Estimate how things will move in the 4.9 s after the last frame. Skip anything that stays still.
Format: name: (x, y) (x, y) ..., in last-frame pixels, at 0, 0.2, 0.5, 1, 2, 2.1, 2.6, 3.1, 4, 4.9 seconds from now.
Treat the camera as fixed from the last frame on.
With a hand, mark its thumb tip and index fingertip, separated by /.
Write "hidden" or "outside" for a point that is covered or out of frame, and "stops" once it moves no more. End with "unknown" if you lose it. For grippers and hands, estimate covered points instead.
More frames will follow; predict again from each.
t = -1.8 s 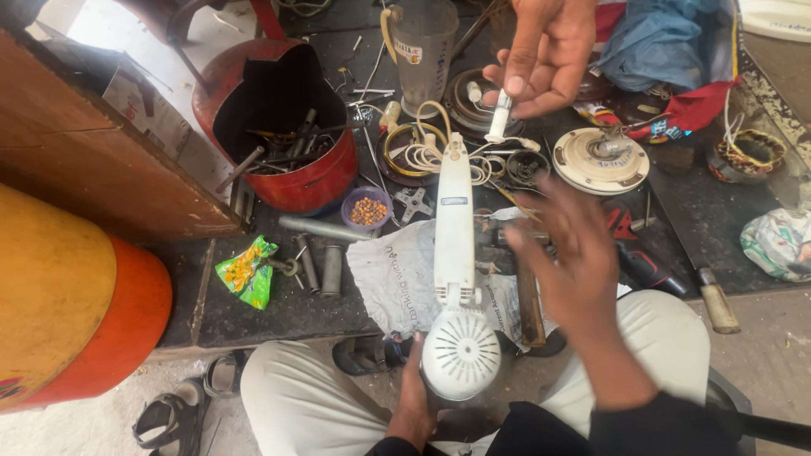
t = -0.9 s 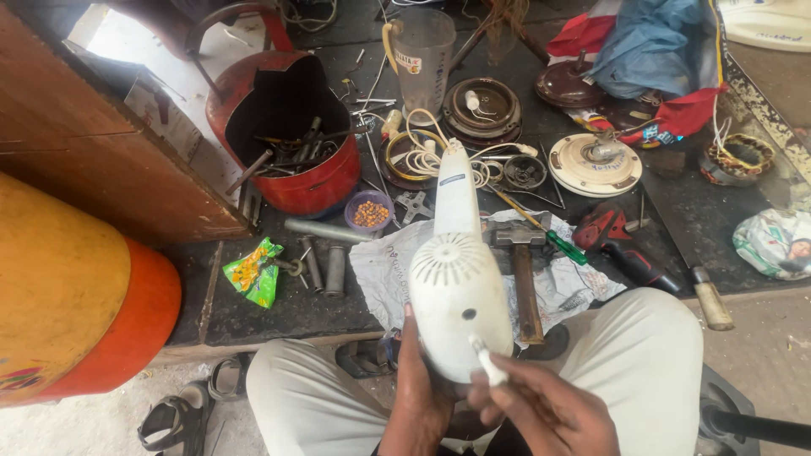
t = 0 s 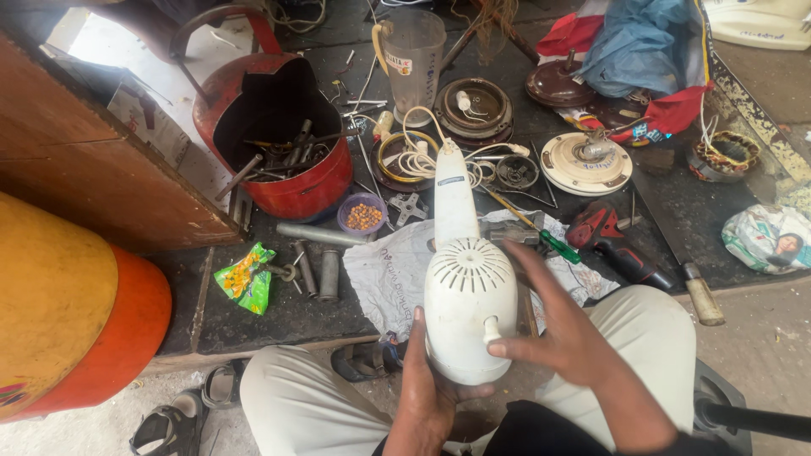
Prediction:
white fan motor with mounting arm and cord: (465, 275) (459, 273) (457, 272) (454, 279) (458, 286) (460, 287) (451, 284) (441, 301) (453, 316) (541, 236)
small white plastic knob: (492, 332) (483, 328) (477, 327) (474, 347) (480, 365) (484, 370) (466, 398) (439, 396) hidden (494, 374)
left hand: (414, 313)/(464, 313) (411, 316)/(460, 312) (407, 315)/(456, 310) (404, 323)/(449, 318) (408, 330)/(451, 328) (410, 332)/(450, 329) (406, 350)/(435, 339) (393, 348)/(438, 345) (399, 355)/(417, 348) (461, 324)/(468, 295)
right hand: (491, 350)/(506, 244) (486, 345)/(482, 241) (480, 335)/(479, 240) (477, 345)/(471, 244) (475, 347)/(452, 267) (511, 298)/(492, 242) (418, 325)/(433, 260) (472, 318)/(443, 329) (473, 329)/(449, 331) (575, 309)/(545, 266)

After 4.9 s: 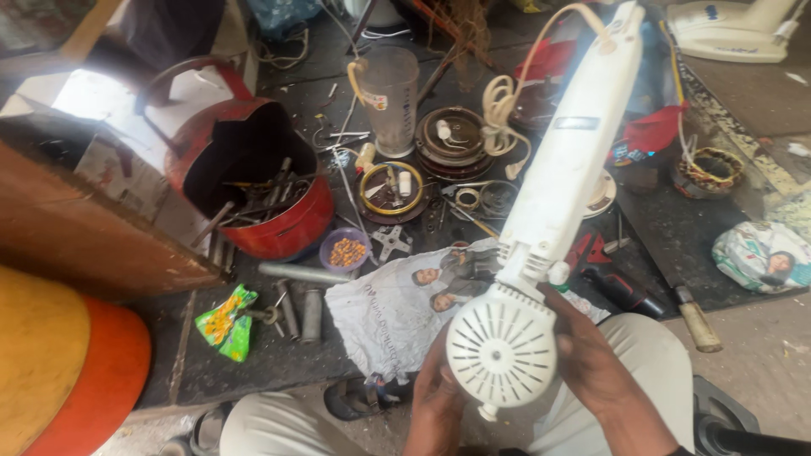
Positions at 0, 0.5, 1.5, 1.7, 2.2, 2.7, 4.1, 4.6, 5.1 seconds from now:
white fan motor with mounting arm and cord: (526, 266) (490, 189) (467, 169) (467, 169) (467, 169) (467, 169) hidden hidden hidden
round cream ceiling fan motor: (596, 194) (596, 194) (574, 197) (572, 198) (561, 222) (438, 323) (431, 311) stops
left hand: (447, 363)/(456, 328) (427, 255)/(426, 234) (452, 331)/(444, 312) (452, 330)/(444, 312) (455, 328)/(447, 308) (379, 338)/(379, 325) (402, 345)/(396, 317) (403, 342)/(393, 317) (398, 342)/(393, 330)
right hand: (564, 342)/(534, 293) (504, 237)/(483, 220) (562, 179)/(585, 163) (563, 184)/(584, 169) (559, 215)/(565, 196) (448, 329)/(429, 327) (490, 328)/(489, 321) (486, 326)/(486, 319) (484, 327)/(482, 321)

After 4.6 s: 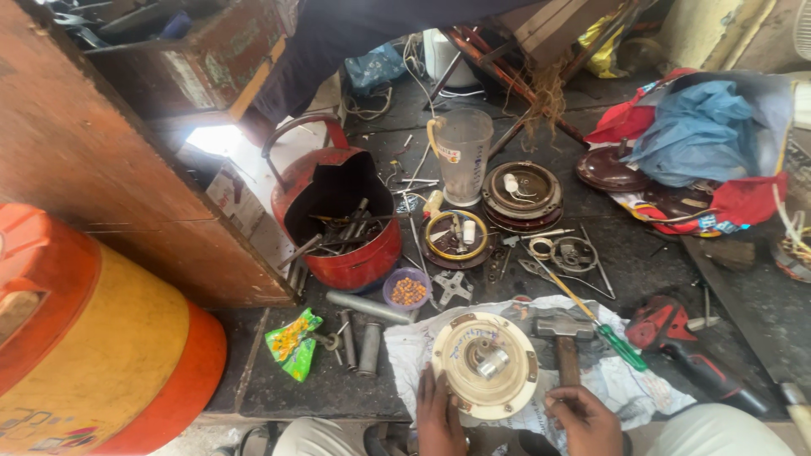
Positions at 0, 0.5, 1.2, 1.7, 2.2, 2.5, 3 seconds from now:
left hand: (451, 391)/(444, 363) (446, 390)/(442, 377) (392, 340)/(379, 322) (260, 114)/(221, 38) (249, 55)/outside (268, 22)/outside outside
right hand: (543, 390)/(543, 382) (541, 390)/(539, 384) (536, 390)/(535, 382) (525, 373)/(522, 362) (526, 375)/(528, 365) (522, 371)/(524, 360) (537, 401)/(541, 387)

